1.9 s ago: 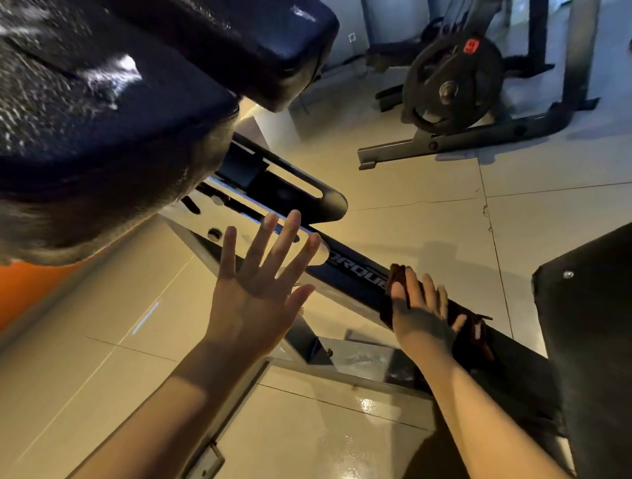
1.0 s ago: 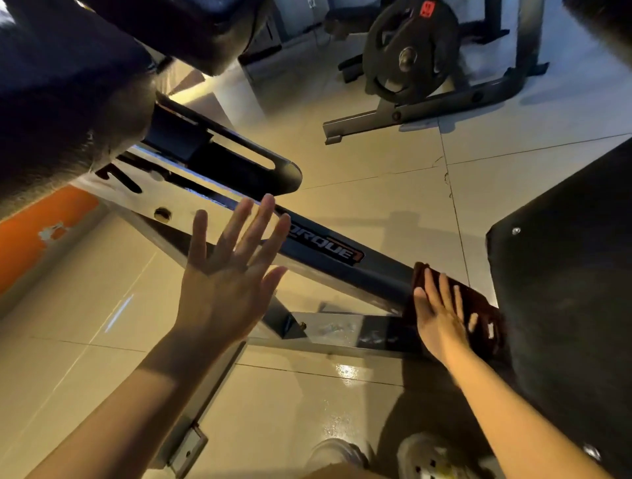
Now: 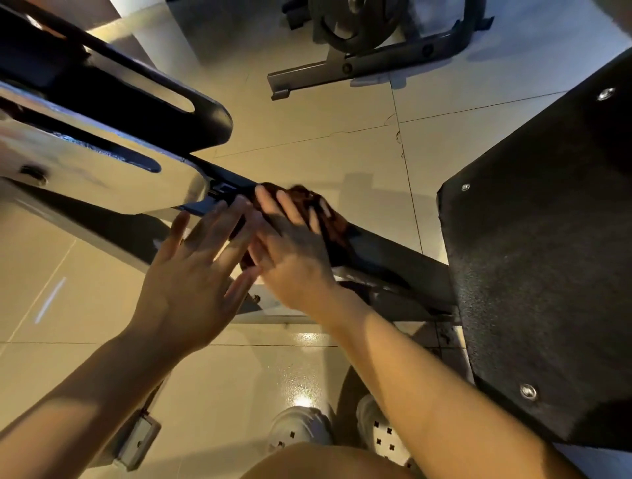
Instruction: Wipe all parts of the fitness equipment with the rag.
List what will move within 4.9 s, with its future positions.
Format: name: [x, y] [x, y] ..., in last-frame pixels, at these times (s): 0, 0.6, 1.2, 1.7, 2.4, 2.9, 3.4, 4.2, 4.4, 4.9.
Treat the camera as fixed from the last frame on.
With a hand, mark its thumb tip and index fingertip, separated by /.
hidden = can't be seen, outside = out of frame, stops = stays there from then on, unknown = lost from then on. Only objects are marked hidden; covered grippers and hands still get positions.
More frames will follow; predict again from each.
dark red-brown rag: [301, 222] [425, 282] [310, 248] [346, 266] [364, 268] [394, 274] [336, 255] [232, 240] [236, 236] [219, 220]
left hand: [258, 262]/[251, 215] [287, 278]/[286, 233] [263, 317]/[248, 281] [291, 314]/[269, 284] [302, 277]/[264, 241] [303, 277]/[265, 242] [283, 290]/[247, 254] [256, 258]/[226, 232] [262, 262]/[235, 231] [183, 284]/[156, 243]
right hand: [249, 235]/[244, 193] [407, 267]/[411, 250] [301, 263]/[301, 216] [341, 276]/[342, 229] [355, 282]/[357, 234] [388, 298]/[391, 240] [329, 274]/[330, 224] [245, 265]/[236, 207] [251, 255]/[238, 207] [186, 219]/[208, 174]

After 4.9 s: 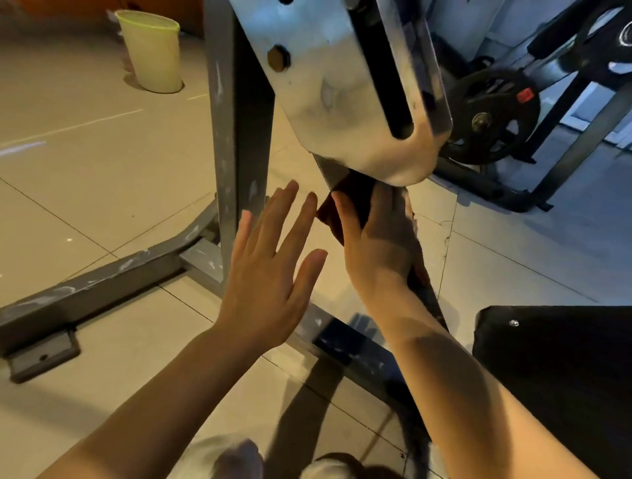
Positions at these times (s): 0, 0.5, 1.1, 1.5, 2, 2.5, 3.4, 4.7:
dark red-brown rag: [357, 209] [397, 276] [406, 296] [371, 227] [436, 360] [406, 298] [405, 292] [419, 280]
left hand: [325, 244]/[314, 190] [361, 214]/[336, 150] [359, 242]/[341, 190] [361, 243]/[342, 190] [365, 317]/[358, 265] [381, 344]/[373, 290] [382, 318]/[376, 266] [335, 200]/[326, 126]
right hand: [341, 189]/[374, 167] [383, 265]/[412, 237] [390, 294]/[421, 259] [349, 208]/[381, 177] [424, 358]/[453, 328] [377, 303]/[414, 253] [383, 298]/[419, 254] [385, 282]/[417, 239]

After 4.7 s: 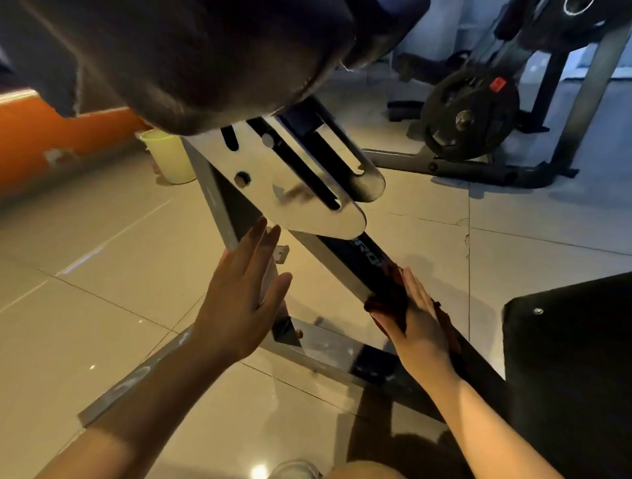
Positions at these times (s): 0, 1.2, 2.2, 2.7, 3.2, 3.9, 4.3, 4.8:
dark red-brown rag: [400, 301] [400, 380] outside hidden outside hidden hidden hidden
left hand: [292, 272]/[277, 222] [395, 225]/[424, 232] [270, 395]/[288, 406] unknown

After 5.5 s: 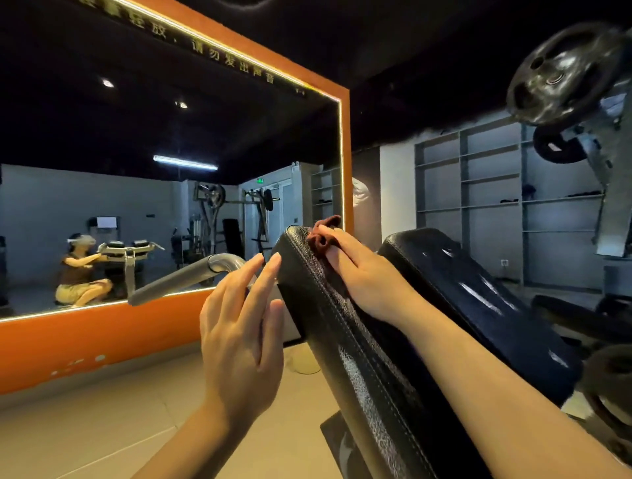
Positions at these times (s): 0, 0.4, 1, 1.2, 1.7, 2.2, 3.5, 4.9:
dark red-brown rag: [328, 239] [386, 284] [355, 254] [412, 330] [358, 279] [458, 401] [425, 424] [375, 379]
left hand: [273, 295]/[273, 251] [270, 294]/[268, 253] [269, 293]/[269, 253] [271, 292]/[272, 257] [269, 293]/[273, 258] [272, 295]/[276, 262] [271, 294]/[272, 258] [264, 394]/[259, 324]
right hand: [329, 243]/[316, 222] [383, 290]/[369, 273] [356, 258]/[343, 239] [412, 344]/[395, 307] [343, 252]/[334, 233] [447, 405]/[426, 339] [406, 400]/[389, 349] [361, 396]/[370, 330]

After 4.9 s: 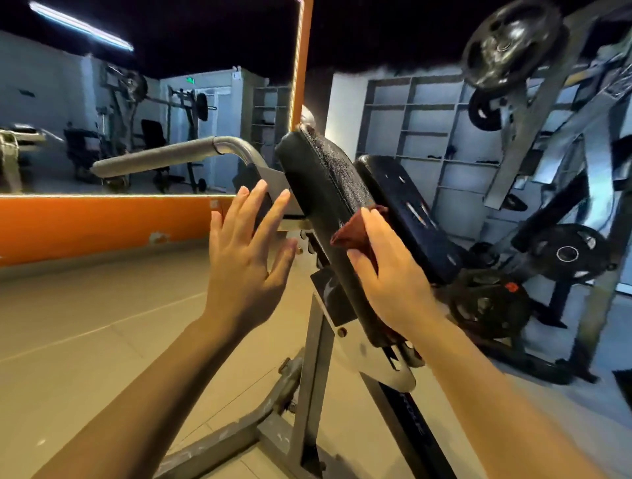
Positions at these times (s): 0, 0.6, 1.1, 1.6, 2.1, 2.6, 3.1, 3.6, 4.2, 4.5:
dark red-brown rag: [360, 237] [346, 246] [338, 220] [308, 163] [345, 241] [325, 194] [342, 234] [373, 262] [367, 281] [357, 299]
left hand: [295, 234]/[286, 191] [282, 198]/[280, 166] [285, 206]/[278, 168] [286, 212]/[267, 164] [289, 214]/[273, 173] [287, 216]/[272, 178] [334, 272]/[338, 239] [394, 231]/[380, 196] [278, 245]/[320, 239] [278, 268]/[279, 254]
right hand: [352, 245]/[360, 208] [343, 244]/[359, 204] [331, 223]/[350, 188] [298, 149]/[308, 147] [336, 232]/[349, 199] [295, 180]/[331, 144] [370, 245]/[375, 209] [370, 205]/[372, 203] [433, 202]/[412, 194] [435, 214]/[431, 197]

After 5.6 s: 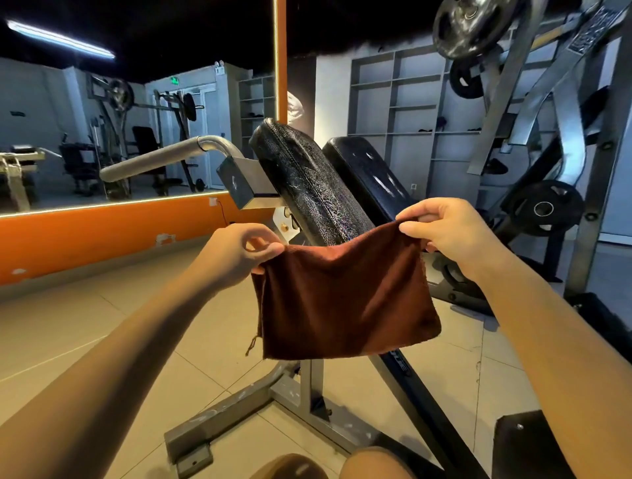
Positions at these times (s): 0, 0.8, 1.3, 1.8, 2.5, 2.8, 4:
dark red-brown rag: [346, 296] [347, 303] [340, 324] [353, 312] [339, 212] [319, 192] [309, 200]
left hand: [286, 245]/[285, 244] [285, 249]/[284, 262] [319, 242]/[340, 261] [308, 280]/[306, 274] [320, 191]/[318, 174] [263, 165]/[251, 147] [263, 201]/[234, 150]
right hand: [402, 227]/[395, 219] [416, 240]/[412, 246] [308, 257]/[323, 255] [360, 233]/[344, 232] [322, 213]/[335, 187] [309, 199]/[310, 166] [304, 217]/[293, 217]

